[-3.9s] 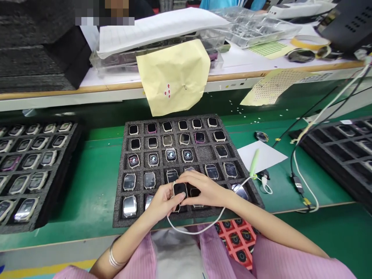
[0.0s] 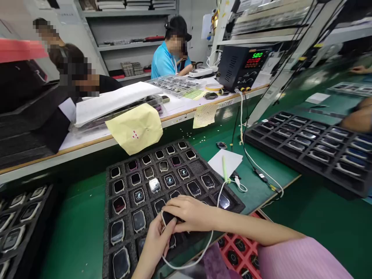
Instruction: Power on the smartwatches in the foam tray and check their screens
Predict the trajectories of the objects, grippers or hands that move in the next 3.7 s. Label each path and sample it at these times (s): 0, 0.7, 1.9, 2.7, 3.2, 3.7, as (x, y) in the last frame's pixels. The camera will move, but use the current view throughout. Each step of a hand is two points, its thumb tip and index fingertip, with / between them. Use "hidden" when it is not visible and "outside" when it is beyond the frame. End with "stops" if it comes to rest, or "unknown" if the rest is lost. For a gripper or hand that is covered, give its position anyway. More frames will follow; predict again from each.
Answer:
left hand: (177, 216)/(176, 217) (169, 216)/(171, 214) (169, 216)/(170, 220) (170, 217)/(172, 213) (200, 226)/(194, 202) unknown
right hand: (170, 230)/(162, 213) (166, 231)/(157, 210) (166, 231)/(157, 209) (168, 235)/(157, 210) (172, 238)/(159, 214) (169, 232)/(158, 210)

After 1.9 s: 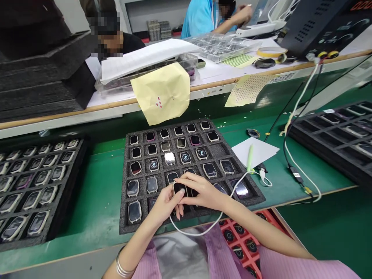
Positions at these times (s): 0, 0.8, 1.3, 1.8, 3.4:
left hand: (185, 190)/(184, 194) (185, 191)/(186, 188) (213, 207)/(211, 184) unknown
right hand: (180, 201)/(174, 181) (182, 205)/(174, 182) (184, 208)/(175, 186) (183, 203)/(175, 182) (182, 195)/(173, 183)

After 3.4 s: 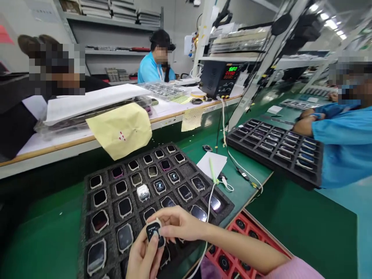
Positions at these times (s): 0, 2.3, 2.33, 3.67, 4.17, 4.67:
silver-cased smartwatch: (155, 232) (158, 223) (160, 222) (186, 169) stops
silver-cased smartwatch: (198, 184) (198, 184) (198, 184) (199, 182) (205, 193) (181, 233)
black charging dock with white cable: hidden (154, 238) (155, 237) (185, 228) hidden hidden
left hand: (159, 228)/(159, 222) (159, 232)/(160, 226) (160, 231)/(160, 225) (194, 235)/(186, 222) unknown
right hand: (160, 233)/(147, 220) (164, 217)/(157, 202) (164, 217)/(157, 202) (199, 180)/(193, 174) (200, 209)/(195, 189) (185, 241)/(176, 225)

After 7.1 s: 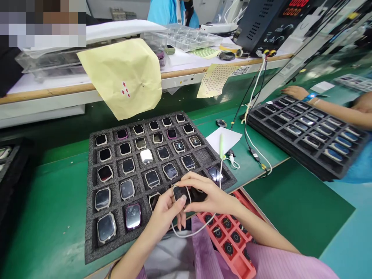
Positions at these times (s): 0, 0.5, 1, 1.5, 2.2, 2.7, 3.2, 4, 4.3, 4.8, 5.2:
left hand: (188, 195)/(190, 193) (179, 188)/(183, 203) (183, 195)/(187, 197) (181, 199)/(188, 204) (182, 198)/(186, 201) (183, 200)/(186, 202) (183, 201)/(190, 195) (185, 204)/(187, 198) (193, 215)/(191, 195) (191, 207)/(191, 205) (183, 201)/(184, 206)
right hand: (185, 211)/(176, 186) (177, 198)/(173, 183) (184, 207)/(174, 185) (186, 202)/(172, 188) (182, 207)/(173, 183) (184, 211)/(174, 187) (188, 209)/(175, 189) (184, 213)/(175, 189) (187, 204)/(178, 184) (186, 201)/(177, 186) (183, 213)/(176, 187)

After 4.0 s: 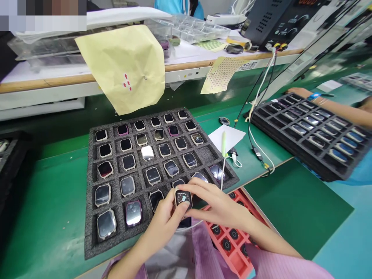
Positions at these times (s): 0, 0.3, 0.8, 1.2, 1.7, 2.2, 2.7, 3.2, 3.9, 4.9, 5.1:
silver-cased smartwatch: (184, 200) (186, 192) (185, 194) (183, 196) (183, 197) (179, 194) (170, 195) (172, 195) (168, 193) (172, 197) (174, 194)
black charging dock with white cable: hidden (181, 198) (179, 198) hidden hidden hidden hidden hidden hidden hidden (169, 197)
left hand: (186, 202)/(189, 196) (195, 213)/(193, 193) (193, 205)/(192, 203) (185, 199)/(185, 204) (183, 200)/(181, 206) (178, 197)/(179, 204) (167, 197)/(174, 201) (171, 197)/(170, 206) (168, 197)/(173, 197) (172, 201)/(171, 207) (178, 206)/(176, 201)
right hand: (186, 212)/(177, 187) (189, 202)/(180, 182) (188, 199)/(179, 184) (185, 211)/(178, 185) (185, 208)/(178, 187) (181, 205)/(175, 184) (176, 192)/(166, 184) (172, 210)/(165, 183) (175, 200)/(163, 180) (174, 214)/(164, 184) (176, 204)/(167, 182)

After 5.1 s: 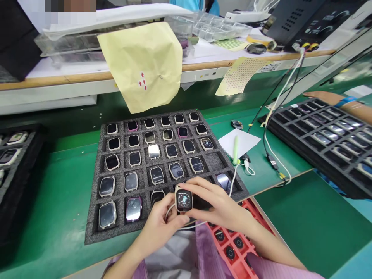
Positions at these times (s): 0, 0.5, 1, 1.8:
left hand: (188, 212)/(186, 206) (189, 213)/(187, 201) (190, 210)/(186, 205) (185, 204)/(186, 205)
right hand: (187, 210)/(178, 186) (193, 202)/(188, 183) (188, 204)/(179, 184) (182, 211)/(175, 187)

